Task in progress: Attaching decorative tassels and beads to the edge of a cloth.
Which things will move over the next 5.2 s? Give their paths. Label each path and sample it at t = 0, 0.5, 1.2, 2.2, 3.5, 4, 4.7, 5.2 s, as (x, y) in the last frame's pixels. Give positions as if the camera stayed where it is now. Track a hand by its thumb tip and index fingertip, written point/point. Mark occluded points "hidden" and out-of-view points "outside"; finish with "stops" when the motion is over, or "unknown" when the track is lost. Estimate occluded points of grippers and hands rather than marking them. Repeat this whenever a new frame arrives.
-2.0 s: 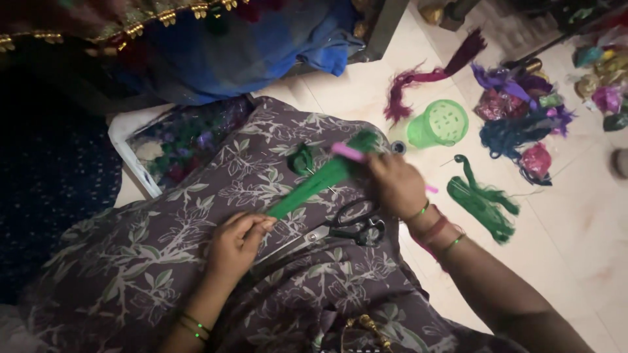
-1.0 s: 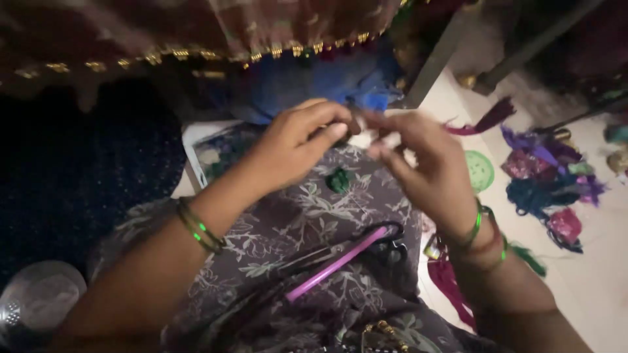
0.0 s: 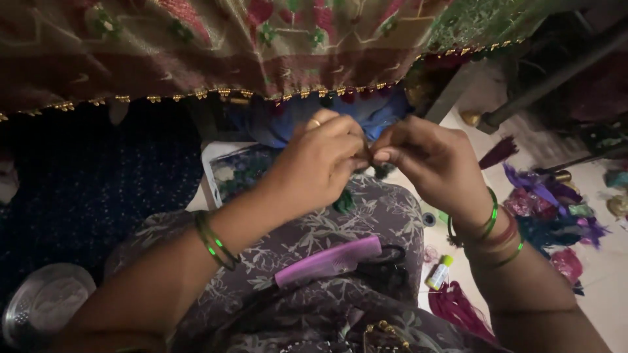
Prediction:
green silk thread bundle: (373, 162) (398, 171) (348, 156) (349, 144) (330, 139) (358, 76) (327, 189) (315, 147)
left hand: (357, 164)/(355, 160) (372, 203)/(369, 207) (319, 125)/(322, 122) (327, 143)/(331, 135) (317, 123)/(337, 120) (313, 118)/(329, 121) (326, 144)/(334, 145) (308, 152)/(312, 148)
right hand: (380, 154)/(383, 152) (483, 71)/(480, 70) (348, 144)/(349, 143) (343, 145)/(350, 135) (392, 39)/(406, 29) unknown

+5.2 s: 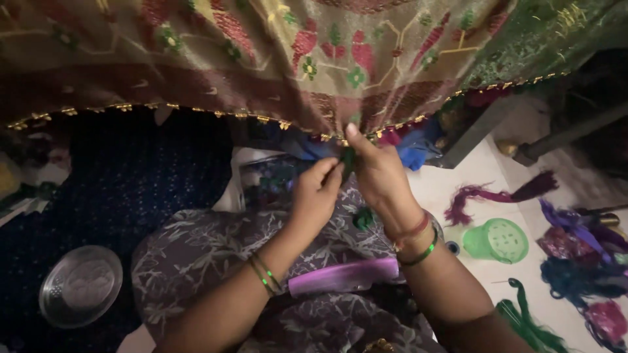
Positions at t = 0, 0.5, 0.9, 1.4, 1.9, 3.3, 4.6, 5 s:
green silk thread bundle: (347, 162) (359, 177) (344, 167) (346, 192) (343, 181) (347, 191) (359, 179) (366, 183)
pink comb: (343, 277) (343, 277) (340, 278) (411, 168) (421, 156) (337, 286) stops
left hand: (340, 166)/(344, 162) (366, 139)/(361, 152) (364, 137)/(368, 147) (359, 136)/(364, 142) (357, 142)/(362, 148) (351, 166)/(342, 159) (368, 151)/(367, 155) (354, 143)/(361, 143)
right hand: (359, 126)/(345, 129) (369, 162)/(361, 168) (356, 281)/(344, 268) (420, 181)/(398, 159) (410, 175)/(394, 159) (371, 144)/(363, 156) (446, 134)/(445, 137) (446, 186)/(438, 193)

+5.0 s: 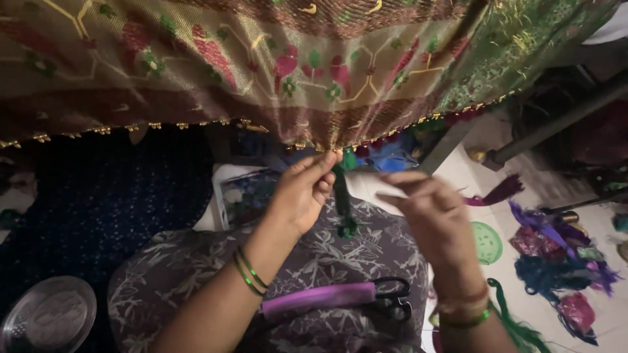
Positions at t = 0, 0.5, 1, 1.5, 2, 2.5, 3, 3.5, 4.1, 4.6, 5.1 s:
green silk thread bundle: (342, 196) (338, 179) (335, 198) (329, 172) (335, 191) (331, 195) (336, 187) (332, 196) (321, 200) (320, 173) (301, 176)
thin gold thread: hidden hidden hidden hidden (345, 207) (332, 202) (338, 209) (335, 204) hidden hidden hidden
left hand: (328, 157)/(335, 156) (334, 161)/(341, 163) (325, 165)/(333, 163) (324, 155)/(332, 159) (330, 160)/(340, 166) (332, 162)/(342, 169) (331, 161)/(341, 169) (332, 161)/(342, 167) (336, 173)/(335, 177) (329, 172)/(334, 168) (316, 173)/(315, 167)
right hand: (417, 197)/(411, 205) (406, 178)/(406, 168) (349, 221)/(334, 178) (390, 228)/(381, 200) (363, 210)/(357, 192) (344, 202)/(342, 202) (343, 226)/(347, 218) (351, 240)/(361, 223) (370, 177)/(363, 168) (318, 166)/(303, 155) (312, 162)/(308, 152)

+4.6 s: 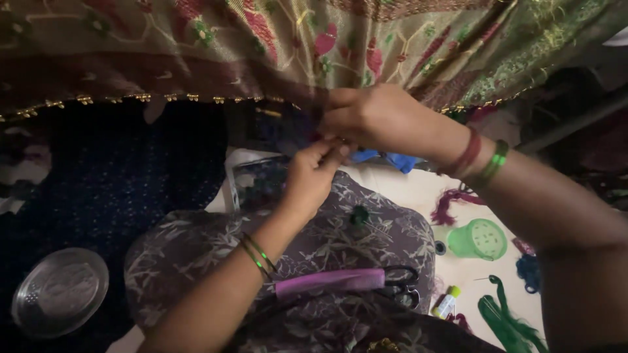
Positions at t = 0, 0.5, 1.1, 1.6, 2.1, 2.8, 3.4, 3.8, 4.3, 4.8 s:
green silk thread bundle: (339, 152) (321, 154) (323, 164) (329, 160) (332, 178) (337, 181) (347, 161) (342, 164) (346, 159) (349, 176)
left hand: (348, 151)/(352, 148) (335, 151)/(335, 146) (339, 153)/(338, 146) (332, 156)/(333, 145) (344, 156)/(344, 148) (352, 156)/(351, 151) (332, 135)/(333, 142) (334, 141)/(331, 140) (351, 157)/(347, 152) (346, 152)/(345, 152)
right hand: (342, 140)/(329, 128) (338, 134)/(335, 124) (373, 169)/(361, 160) (336, 135)/(330, 128) (379, 160)/(366, 152) (363, 139)/(364, 132) (359, 141)/(357, 144) (357, 146)/(358, 149) (365, 156)/(365, 150) (363, 155)/(357, 138)

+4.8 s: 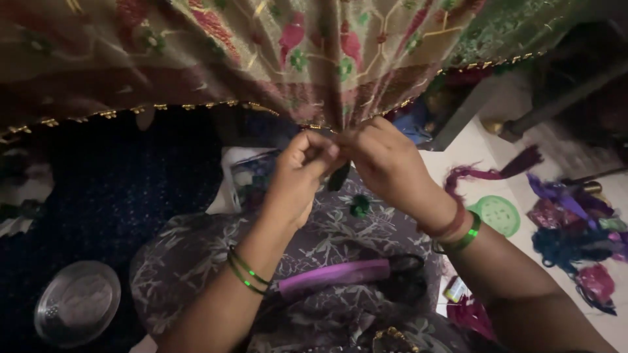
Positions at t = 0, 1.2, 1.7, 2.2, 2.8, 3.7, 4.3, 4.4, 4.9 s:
green silk thread bundle: (338, 176) (333, 167) (337, 172) (323, 163) (321, 161) (315, 158) (324, 166) stops
thin gold thread: hidden (344, 148) (338, 142) hidden hidden hidden (337, 142) (341, 140) (331, 161)
left hand: (333, 150)/(332, 151) (348, 171)/(344, 161) (319, 148)/(334, 125) (313, 140)/(309, 142) (333, 144)/(332, 137) (319, 143)/(311, 139) (329, 144)/(322, 143) (320, 135)/(314, 135) (315, 157)/(312, 157)
right hand: (350, 153)/(341, 136) (354, 146)/(360, 139) (352, 154)/(351, 149) (352, 153)/(336, 145) (350, 150)/(346, 142) (336, 146)/(323, 133) (358, 141)/(359, 138) (363, 140)/(366, 137) (343, 164)/(345, 165)

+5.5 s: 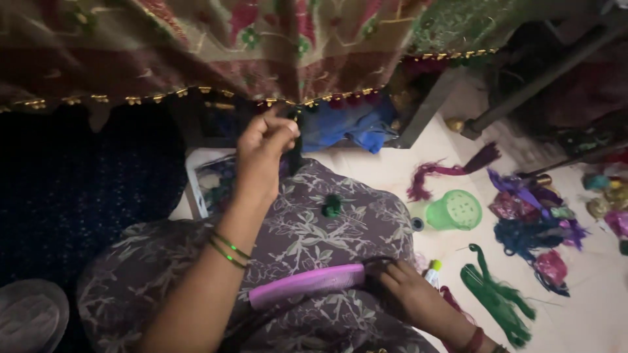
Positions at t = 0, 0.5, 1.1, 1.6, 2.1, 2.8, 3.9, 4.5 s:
green silk thread bundle: (295, 147) (288, 141) (283, 157) (286, 150) (286, 150) (278, 156) (263, 189) (254, 238)
black-handled scissors: (375, 277) (396, 287) (359, 180) (397, 163) (403, 156) (384, 147) (374, 196) (333, 270)
left hand: (293, 126)/(290, 125) (282, 131)/(279, 132) (282, 138)/(277, 140) (294, 106)/(299, 105) (282, 118)/(288, 114) (294, 131)/(301, 133) (274, 173)/(282, 174) (245, 250)/(258, 253)
right hand: (389, 294)/(375, 272) (425, 312)/(404, 296) (389, 225)/(395, 223) (430, 213)/(418, 197) (445, 202)/(431, 189) (423, 180)/(416, 160) (404, 215)/(399, 206) (296, 209)/(290, 206)

